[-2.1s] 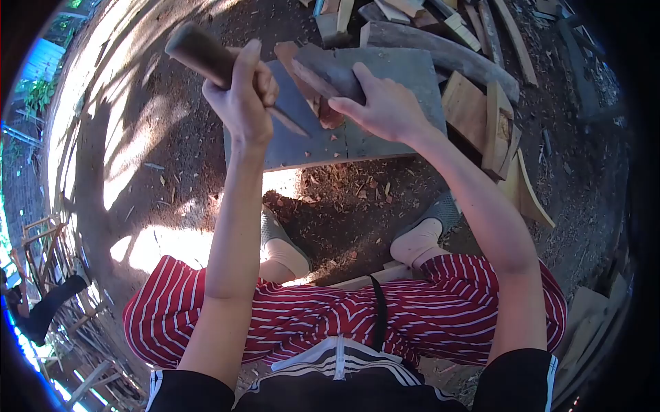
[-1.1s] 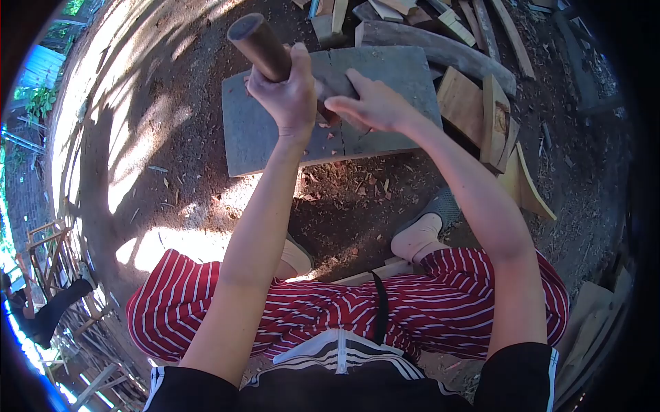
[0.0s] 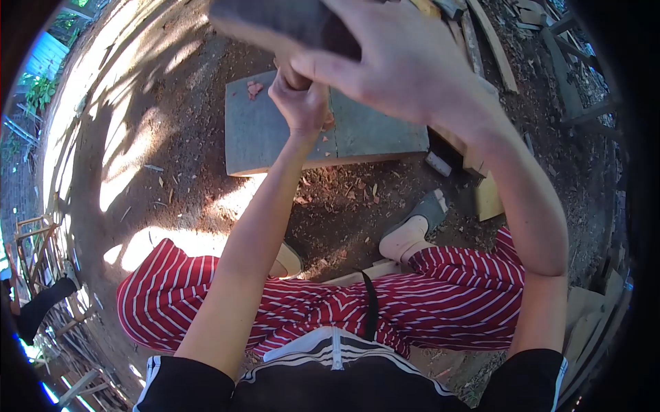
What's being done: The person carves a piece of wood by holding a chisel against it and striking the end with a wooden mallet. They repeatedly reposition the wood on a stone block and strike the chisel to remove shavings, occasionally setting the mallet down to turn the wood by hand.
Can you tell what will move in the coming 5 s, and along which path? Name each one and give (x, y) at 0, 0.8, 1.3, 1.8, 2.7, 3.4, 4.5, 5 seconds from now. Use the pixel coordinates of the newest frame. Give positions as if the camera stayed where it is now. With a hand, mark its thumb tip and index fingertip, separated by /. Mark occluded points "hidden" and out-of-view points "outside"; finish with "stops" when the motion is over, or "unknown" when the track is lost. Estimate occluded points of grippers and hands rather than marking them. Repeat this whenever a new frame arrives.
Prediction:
chisel with round wooden handle: (296, 78) (291, 83) (271, 79) (246, 75) (264, 75) (289, 88) (242, 102) (212, 92)
dark wooden block mallet: (304, 26) (301, 43) (300, 52) (318, 84) (319, 96) (326, 99) (359, 182) (357, 193)
left hand: (318, 62)/(308, 67) (318, 69)/(302, 75) (328, 81)/(316, 88) (274, 56)/(270, 68) (291, 60)/(286, 71) (313, 73)/(305, 83) (259, 73)/(261, 93) (230, 63)/(232, 89)
right hand: (310, 62)/(354, 24) (315, 82)/(336, 37) (304, 82)/(324, 25) (321, 110)/(340, 81) (324, 120)/(339, 96) (322, 121)/(337, 92) (376, 197)/(375, 166) (376, 210)/(375, 181)

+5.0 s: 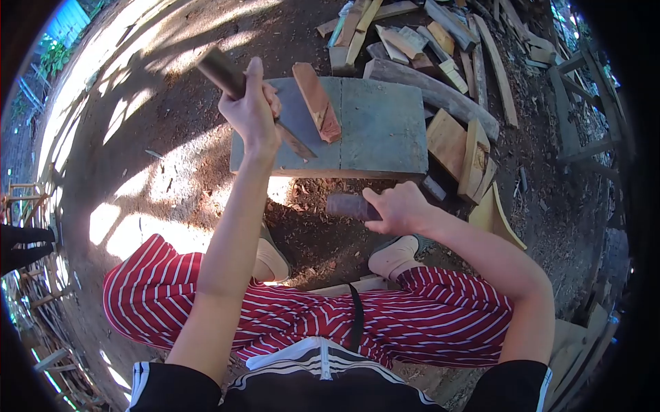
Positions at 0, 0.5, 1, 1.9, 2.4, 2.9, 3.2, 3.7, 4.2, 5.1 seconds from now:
chisel with round wooden handle: (236, 85) (238, 85) (302, 107) (268, 48) (326, 98) (312, 42) (278, 58) (289, 65) (294, 62) (318, 81)
dark wooden block mallet: (356, 206) (335, 187) (386, 123) (389, 123) (395, 124) (387, 123) (386, 123) (385, 124) (384, 120) (392, 1)
reddish carved piece of wood: (317, 102) (317, 102) (317, 102) (294, 65) (322, 87) (325, 95) stops
left hand: (259, 61)/(256, 86) (260, 58)/(258, 77) (342, 106)/(331, 84) (291, 55)/(293, 52) (327, 103)/(331, 89) (351, 52)/(336, 53) (314, 37)/(306, 55) (315, 45)/(308, 60) (321, 46)/(315, 58) (344, 70)/(334, 75)
right hand: (372, 225)/(374, 197) (343, 204)/(353, 176) (386, 142)/(405, 125) (390, 143)/(405, 125) (391, 138)/(407, 123) (386, 142)/(404, 122) (385, 143)/(404, 124) (386, 143)/(404, 126) (386, 143)/(404, 128) (337, 47)/outside

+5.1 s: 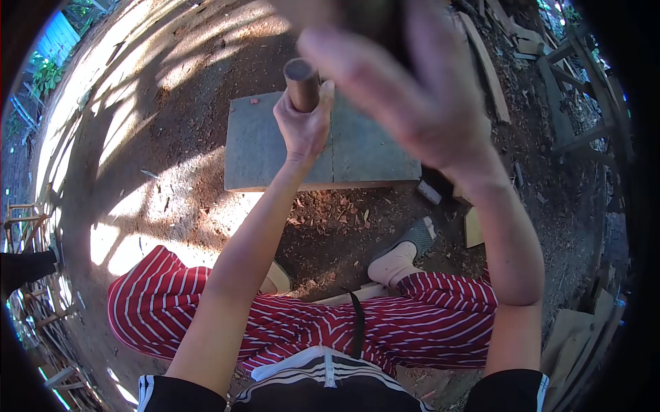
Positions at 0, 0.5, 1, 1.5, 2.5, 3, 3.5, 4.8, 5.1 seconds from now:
chisel with round wooden handle: (304, 98) (298, 102) (300, 102) (285, 97) (279, 111) (274, 101) (283, 110) hidden (295, 103)
dark wooden block mallet: (366, 19) (314, 62) (361, 59) (325, 111) (324, 113) (325, 112) (327, 114) (313, 80) (316, 71)
left hand: (328, 85)/(319, 91) (326, 94)/(314, 96) (324, 94)/(315, 98) (311, 86)/(305, 93) (297, 91)/(293, 101) (299, 81)/(294, 93) (305, 92)/(302, 100) (306, 97)/(301, 100) (315, 93)/(310, 93)
right hand: (313, 74)/outside (323, 107)/(344, 59) (359, 72)/(363, 66) (329, 136)/(338, 107) (320, 134)/(344, 112) (322, 134)/(344, 115) (323, 134)/(344, 118) (310, 106)/(332, 64) (323, 97)/(345, 59)

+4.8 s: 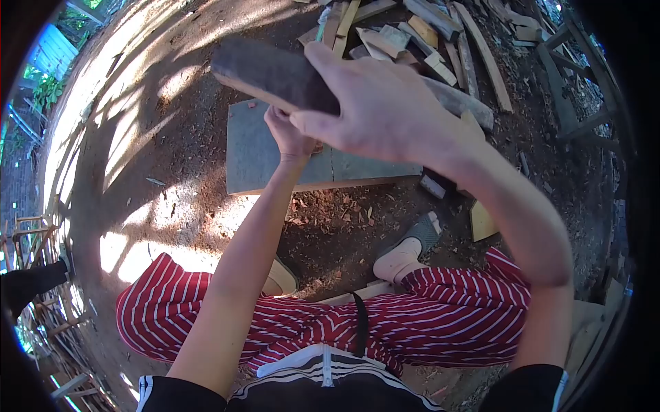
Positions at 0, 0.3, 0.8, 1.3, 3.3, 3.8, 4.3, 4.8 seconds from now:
chisel with round wooden handle: hidden (287, 106) (267, 99) (290, 98) hidden (293, 110) (295, 109) (311, 94)
dark wooden block mallet: (294, 82) (297, 73) (320, 118) (324, 122) (294, 97) (337, 49) (329, 85) (329, 124)
left hand: (296, 99)/(293, 102) (305, 94)/(301, 94) (293, 86)/(288, 93) (316, 99)/(306, 101) (312, 100)/(275, 108) (326, 107)/(307, 109) (323, 99)/(315, 102) (334, 96)/(325, 98)
right hand: (292, 108)/(313, 64) (304, 98)/(327, 58) (329, 137)/(341, 113) (327, 143)/(341, 112) (316, 135)/(336, 93) (315, 100)/(332, 56) (333, 101)/(352, 82) (326, 139)/(335, 110)

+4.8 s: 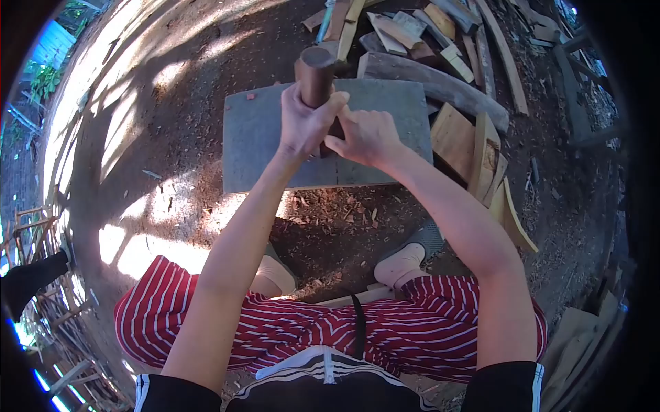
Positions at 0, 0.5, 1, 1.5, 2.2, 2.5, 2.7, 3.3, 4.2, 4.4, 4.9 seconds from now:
chisel with round wooden handle: (316, 93) (251, 100) (271, 125) (297, 122) (299, 111) (299, 107) (295, 103) (280, 72) (275, 104) (272, 99) (274, 115)
dark wooden block mallet: (335, 124) (319, 111) (318, 109) (333, 54) (324, 51) (328, 37) (343, 65) (327, 112) stops
left hand: (343, 97)/(331, 98) (282, 77)/(275, 92) (294, 103)/(290, 111) (318, 108)/(308, 111) (283, 109)/(302, 107) (326, 104)/(316, 105) (322, 101)/(313, 99) (301, 68)/(292, 78) (303, 101)/(295, 102) (297, 94)/(291, 99) (301, 112)/(295, 115)
right hand: (331, 141)/(342, 108) (325, 137)/(342, 101) (322, 137)/(341, 105) (324, 74)/(340, 61) (296, 123)/outside (323, 123)/(346, 59) (340, 89)/(364, 69) (329, 134)/(345, 102) (328, 137)/(348, 109) stops

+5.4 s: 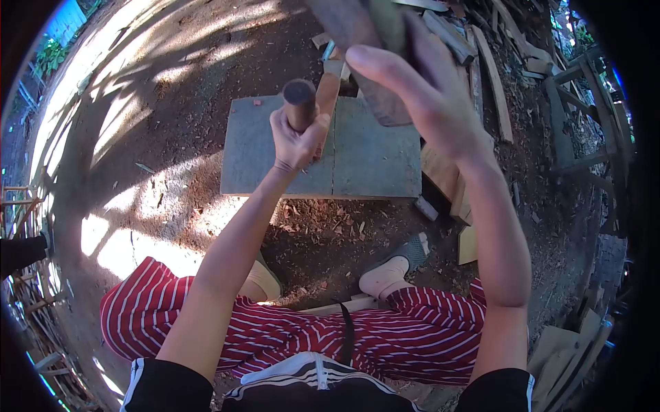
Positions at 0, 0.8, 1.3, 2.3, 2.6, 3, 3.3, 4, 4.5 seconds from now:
chisel with round wooden handle: (301, 115) (306, 111) (260, 92) (271, 118) (278, 115) (293, 112) (300, 110) (260, 96) (269, 98)
dark wooden block mallet: (373, 46) (333, 81) (332, 117) (330, 117) (330, 117) (383, 55) (366, 72) (331, 82) (329, 111)
left hand: (322, 118)/(314, 117) (325, 103)/(319, 110) (291, 79)/(283, 92) (303, 112)/(296, 116) (305, 110)/(299, 114) (319, 111)/(312, 112) (322, 111)/(312, 120) (291, 87)/(282, 102) (297, 85)/(292, 96)
right hand: (352, 63)/(362, 38) (341, 117)/(361, 69) (335, 140)/(354, 114) (335, 141)/(353, 119) (334, 141)/(352, 119) (335, 74)/(351, 39) (320, 103)/(324, 77) (327, 105)/(354, 82) (333, 133)/(350, 108)

